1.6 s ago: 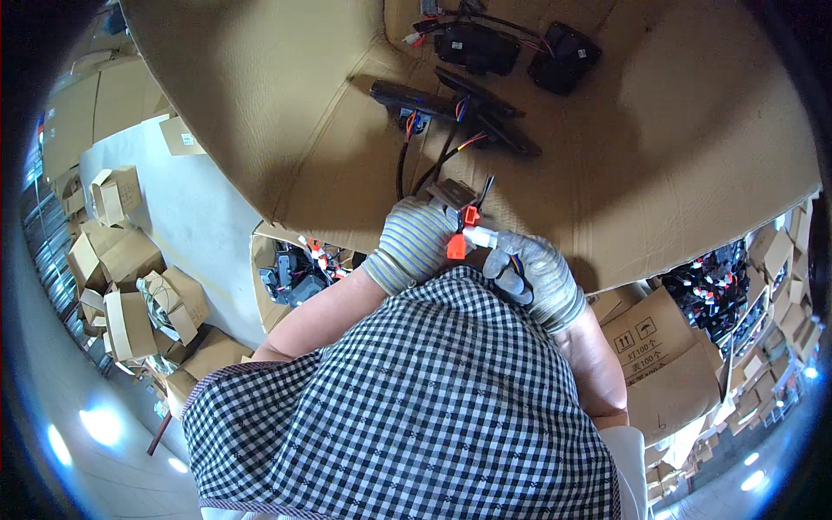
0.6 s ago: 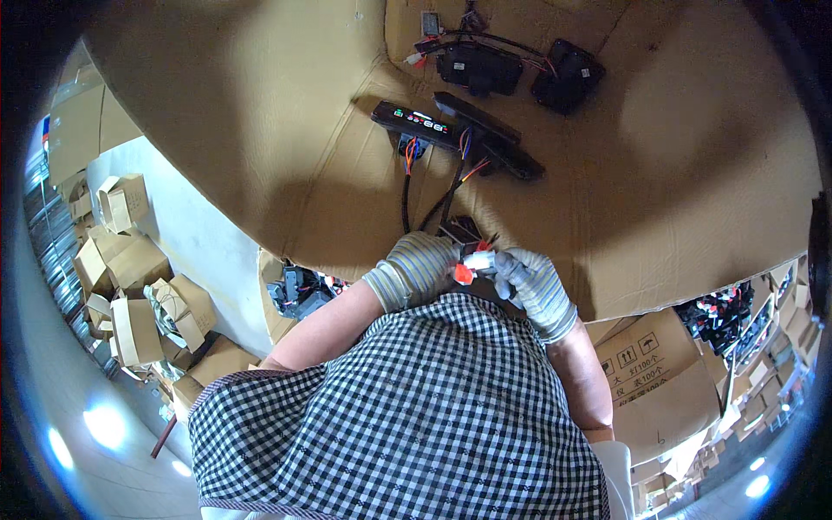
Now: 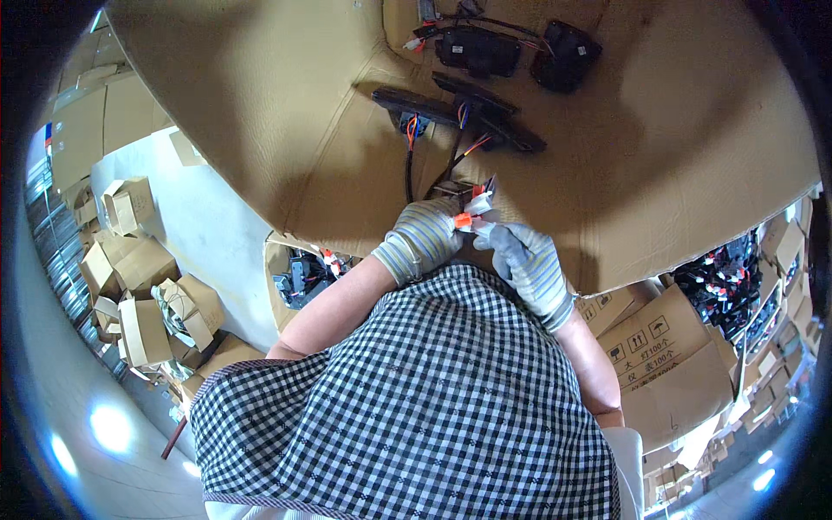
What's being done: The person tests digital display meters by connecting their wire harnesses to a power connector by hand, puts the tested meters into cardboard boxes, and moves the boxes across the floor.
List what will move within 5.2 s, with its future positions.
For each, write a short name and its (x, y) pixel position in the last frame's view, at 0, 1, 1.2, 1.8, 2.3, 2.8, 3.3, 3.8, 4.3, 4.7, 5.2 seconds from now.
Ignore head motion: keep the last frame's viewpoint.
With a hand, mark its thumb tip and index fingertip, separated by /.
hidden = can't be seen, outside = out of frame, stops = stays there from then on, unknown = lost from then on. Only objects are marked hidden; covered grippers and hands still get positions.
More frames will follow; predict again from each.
bunch of black display meters with wire harnesses: (451, 130) (454, 131) (454, 128) (378, 165) (271, 350) (302, 286) hidden hidden hidden hidden hidden
bunch of black display meters with wire harnesses: (510, 49) (510, 49) (510, 49) (510, 49) (510, 49) (510, 49) (510, 49) (513, 51) (501, 20) (449, 120) (430, 142)
white power connector with multicolored cable: (482, 227) (490, 237) (490, 232) (534, 169) (532, 161) (525, 178) (533, 189) (511, 203) (525, 182) (565, 184) (503, 226)
left hand: (474, 223)/(460, 217) (462, 239)/(449, 231) (462, 237)/(448, 229) (326, 241)/(324, 198) (204, 410)/(197, 389) (245, 278)/(249, 267) (458, 45)/(444, 47) (468, 17)/(441, 24) (519, 30)/(534, 23) (455, 239)/(454, 221) (443, 242)/(446, 223)
right hand: (494, 233)/(480, 238) (490, 225)/(483, 258) (491, 228)/(479, 250) (548, 169)/(530, 171) (539, 158)/(528, 166) (537, 179)/(521, 182) (540, 191)/(528, 199) (515, 209)/(506, 219) (528, 188)/(517, 195) (574, 192)/(554, 190) (516, 236)/(506, 244)

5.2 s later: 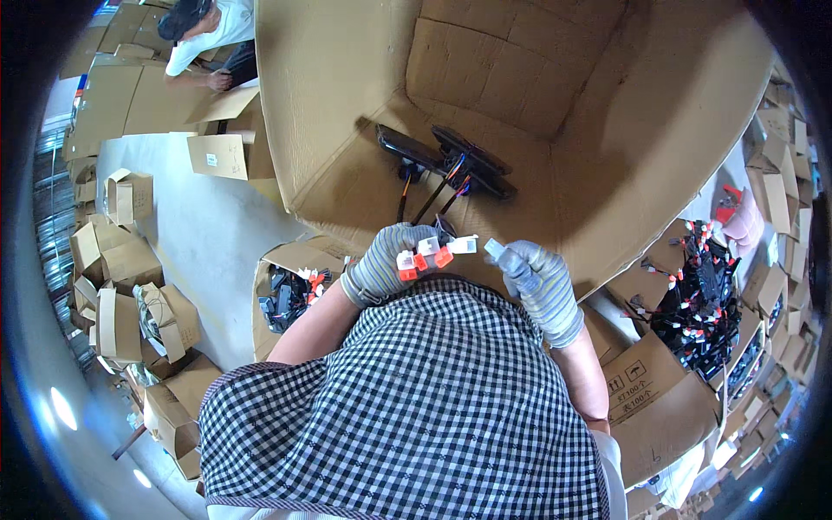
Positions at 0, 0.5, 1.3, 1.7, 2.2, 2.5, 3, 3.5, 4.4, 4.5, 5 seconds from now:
white power connector with multicolored cable: (494, 248) (484, 260) (457, 283) (457, 288) (494, 255) (462, 253) (460, 269) (448, 290) (441, 265) (438, 274) (447, 298)
left hand: (440, 265)/(443, 248) (436, 269)/(446, 248) (420, 296)/(422, 283) (420, 306)/(418, 293) (438, 281)/(439, 267) (439, 277)/(443, 262) (441, 294)/(445, 268) (416, 311)/(438, 283) (434, 279)/(437, 259) (433, 283)/(441, 258) (438, 307)/(457, 279)
right hand: (505, 254)/(495, 266) (505, 259)/(485, 274) (468, 288)/(459, 294) (459, 286)/(458, 301) (507, 256)/(488, 267) (473, 254)/(459, 267) (467, 273)/(468, 273) (454, 291)/(454, 294) (453, 268)/(438, 266) (469, 251)/(466, 264) (407, 165)/(407, 136)

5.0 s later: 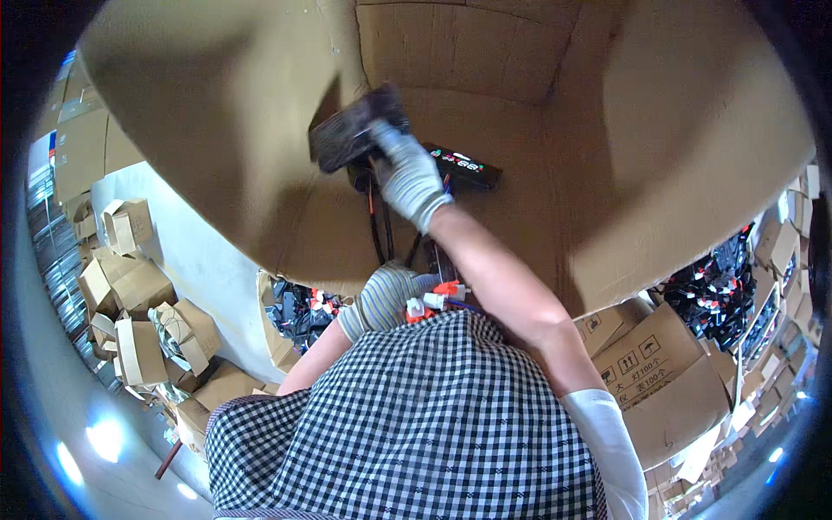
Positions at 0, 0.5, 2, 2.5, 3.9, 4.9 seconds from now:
bunch of black display meters with wire harnesses: (400, 162) (401, 171) (416, 174) (420, 171) (309, 247) (285, 339)
white power connector with multicolored cable: (437, 302) (439, 312) (441, 283) (455, 315) (515, 172) (538, 183)
large open cardboard box: (452, 101) (452, 101) (452, 101) (452, 101) (452, 101) (426, 25)
left hand: (428, 312)/(446, 281) (429, 310)/(445, 293) (441, 294)/(435, 265) (443, 313)/(455, 291) (323, 216)/(297, 168) (291, 334)/(290, 334)
right hand: (381, 162)/(376, 130) (375, 188)/(363, 148) (442, 287)/(442, 280) (458, 151)/(472, 131) (539, 186)/(526, 162) (556, 199)/(561, 173)

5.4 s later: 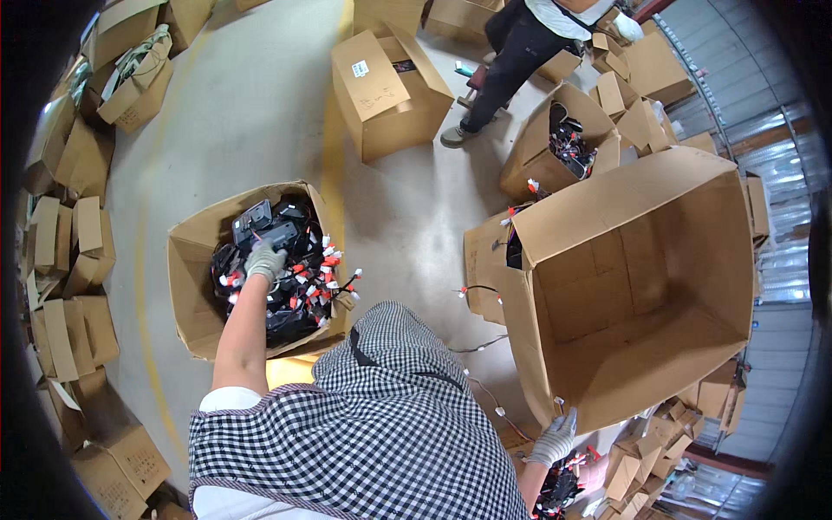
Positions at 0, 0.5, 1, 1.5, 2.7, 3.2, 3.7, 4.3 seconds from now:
white power connector with multicolored cable: (559, 402) (553, 400) (530, 466) (414, 515) outside outside outside (220, 509)
left hand: (281, 253)/(264, 241) (477, 297)/(498, 277) (567, 391)/(588, 398) (512, 465)/(527, 473) (464, 506)/(466, 512) outside outside (251, 514)/(258, 515)
right hand: (563, 417)/(576, 408) (553, 420)/(566, 413) (523, 480)/(525, 471) outside/(404, 512) outside outside unknown

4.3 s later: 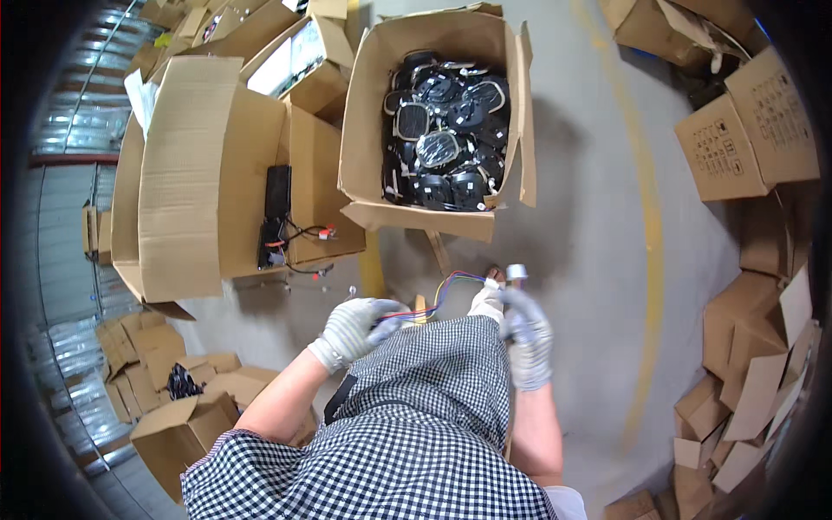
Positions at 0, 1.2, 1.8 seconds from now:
white power connector with multicolored cable: (516, 273) (459, 220) (405, 241)
large open cardboard box: hidden (205, 448) (227, 431)
left hand: (396, 326)/(394, 307) (215, 437)/(204, 445) (257, 410)/(258, 411)
right hand: (514, 314)/(514, 290) (455, 203)/(467, 203) (405, 227)/(411, 233)

